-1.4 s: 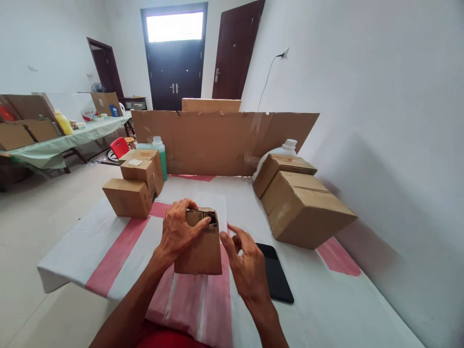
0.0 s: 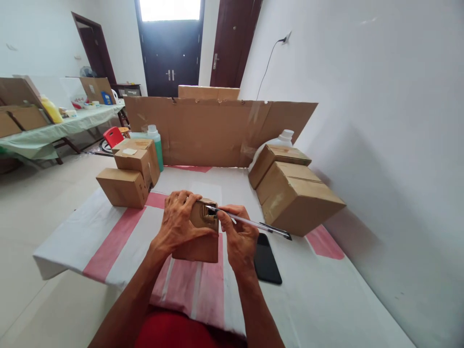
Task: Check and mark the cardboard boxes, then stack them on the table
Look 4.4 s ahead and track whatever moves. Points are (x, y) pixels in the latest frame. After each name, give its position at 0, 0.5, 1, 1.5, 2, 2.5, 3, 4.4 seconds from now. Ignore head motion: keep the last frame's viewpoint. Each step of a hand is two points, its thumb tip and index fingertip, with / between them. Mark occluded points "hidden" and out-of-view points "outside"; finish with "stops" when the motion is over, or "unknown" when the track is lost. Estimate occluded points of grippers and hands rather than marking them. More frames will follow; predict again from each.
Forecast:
cardboard box with torn corner: (197, 232) (199, 234) (201, 232) (201, 233) (200, 236) (195, 237) (181, 238) (197, 220)
pen: (248, 221) (242, 222) (273, 217) (225, 247) stops
black smartphone: (267, 259) (267, 259) (267, 259) (260, 249) (255, 252) (242, 241) (203, 251) (254, 252)
left hand: (212, 227)/(203, 199) (212, 224)/(204, 202) (218, 230)/(205, 201) (215, 226)/(206, 201) (216, 233)/(205, 205) (209, 229)/(205, 207) (190, 214)/(207, 208) (213, 214)/(200, 189)
right hand: (220, 211)/(220, 212) (215, 214)/(213, 217) (244, 220)/(243, 229) (247, 254)/(251, 253) (251, 255)/(254, 255) (270, 238)/(229, 231) (219, 240)/(195, 238) (260, 239)/(258, 251)

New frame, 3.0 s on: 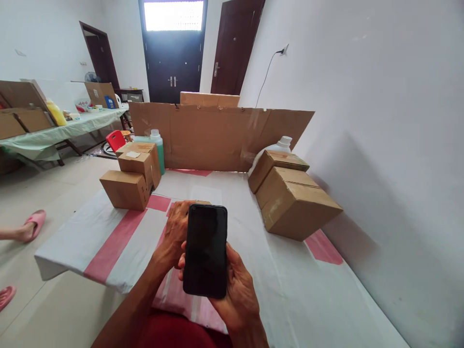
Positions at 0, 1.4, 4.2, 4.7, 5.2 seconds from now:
cardboard box with torn corner: (183, 239) (198, 222) (315, 236) stops
flat cardboard box with circled hole: (125, 190) (125, 190) (125, 190) (130, 194) (173, 218)
black smartphone: (206, 250) (254, 256) stops
left hand: (192, 216)/(209, 210) (214, 216)/(202, 192) unknown
right hand: (221, 240)/(197, 239) (260, 242)/(258, 254) unknown

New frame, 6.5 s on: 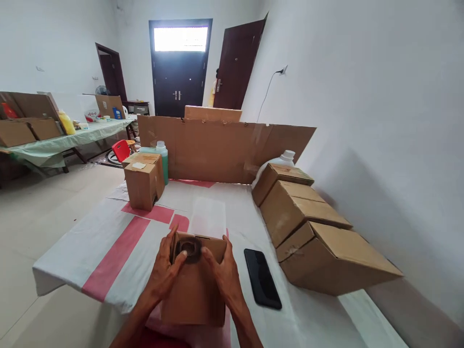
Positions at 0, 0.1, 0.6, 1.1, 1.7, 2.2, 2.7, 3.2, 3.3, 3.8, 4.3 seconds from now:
flat cardboard box with circled hole: (194, 280) (197, 286) (192, 290) (190, 279) (198, 304) (200, 300) (198, 298) (200, 302) (201, 301) (188, 306) (213, 293)
pen: (223, 263) (223, 263) (223, 263) (224, 263) (203, 268) (240, 248) (237, 247) (233, 252) stops
black smartphone: (262, 277) (262, 277) (262, 277) (262, 277) (262, 277) (262, 277) (262, 277) (257, 270) (254, 267) (223, 292) (186, 307)
left hand: (181, 248)/(175, 228) (180, 254)/(173, 233) (176, 257)/(169, 236) (176, 267)/(163, 240) (190, 285)/(177, 242) (188, 281)/(174, 242) (187, 275)/(173, 243) (188, 277)/(174, 245) (188, 276)/(174, 245) (189, 278)/(177, 246) (181, 268)/(177, 249)
right hand: (204, 249)/(220, 235) (197, 249)/(221, 232) (200, 254)/(221, 238) (231, 276)/(229, 281) (199, 266)/(197, 265) (225, 245)/(224, 257) (224, 256)/(230, 256) (248, 277)/(263, 273) (249, 267)/(253, 268) (242, 277)/(207, 279) (200, 286)/(171, 301)

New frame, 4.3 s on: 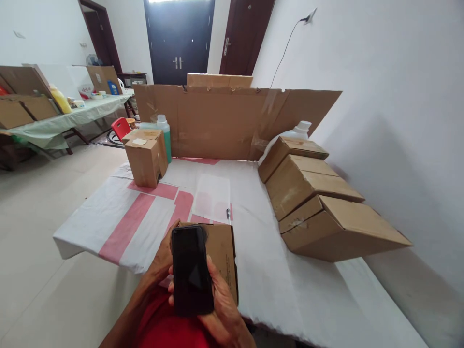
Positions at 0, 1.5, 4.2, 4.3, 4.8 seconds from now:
flat cardboard box with circled hole: (218, 259) (194, 240) (364, 262) stops
long narrow cardboard box with white label: (144, 162) (144, 162) (182, 198) (184, 205) (183, 198)
black smartphone: (192, 271) (251, 244) stops
left hand: (187, 238)/(183, 222) (174, 219)/(174, 212) unknown
right hand: (206, 254)/(178, 266) (258, 241)/(258, 240) (197, 217)/(197, 206) (198, 227)/(198, 214) (205, 217)/(204, 196)

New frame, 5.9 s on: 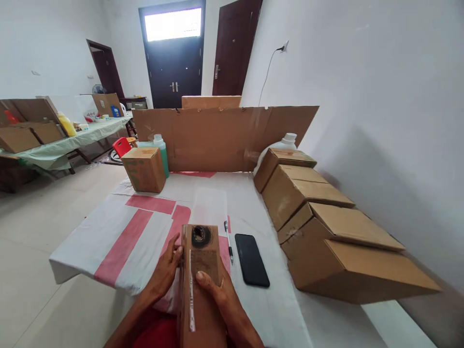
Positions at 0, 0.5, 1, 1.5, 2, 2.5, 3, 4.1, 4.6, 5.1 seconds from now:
long narrow cardboard box with white label: (201, 282) (202, 278) (204, 281) (204, 278) (199, 267) (203, 275) (203, 277) (187, 279) (196, 278) (205, 276)
pen: (228, 242) (228, 236) (267, 229) (226, 210) (219, 220) (225, 224) stops
black smartphone: (252, 259) (252, 259) (252, 259) (252, 259) (252, 259) (248, 255) (262, 253) (207, 267) (242, 254) (252, 255)
left hand: (180, 243)/(182, 232) (195, 237)/(197, 224) (204, 250)/(202, 224) (203, 256)/(201, 223) (193, 248)/(192, 223) (198, 249)/(196, 224) (199, 250)/(197, 224) (195, 250)/(194, 224) (191, 244)/(189, 223) (199, 225)/(193, 219)
right hand: (199, 269)/(197, 247) (227, 251)/(227, 256) (244, 227)/(242, 231) (226, 232)/(225, 237) (224, 244)/(222, 245) (245, 260)/(258, 259) (262, 254)/(254, 240) (222, 251)/(193, 250) (256, 242)/(230, 241) (260, 249)/(257, 253)

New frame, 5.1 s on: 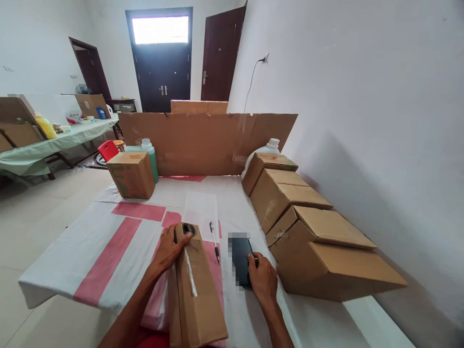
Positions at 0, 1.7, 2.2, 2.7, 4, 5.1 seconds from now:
long narrow cardboard box with white label: (196, 287) (400, 312) hidden hidden hidden hidden
cardboard box with green print: (131, 175) (131, 175) (131, 175) (128, 174) (149, 245) (159, 266)
right hand: (249, 254)/(247, 257) outside/(414, 312) unknown

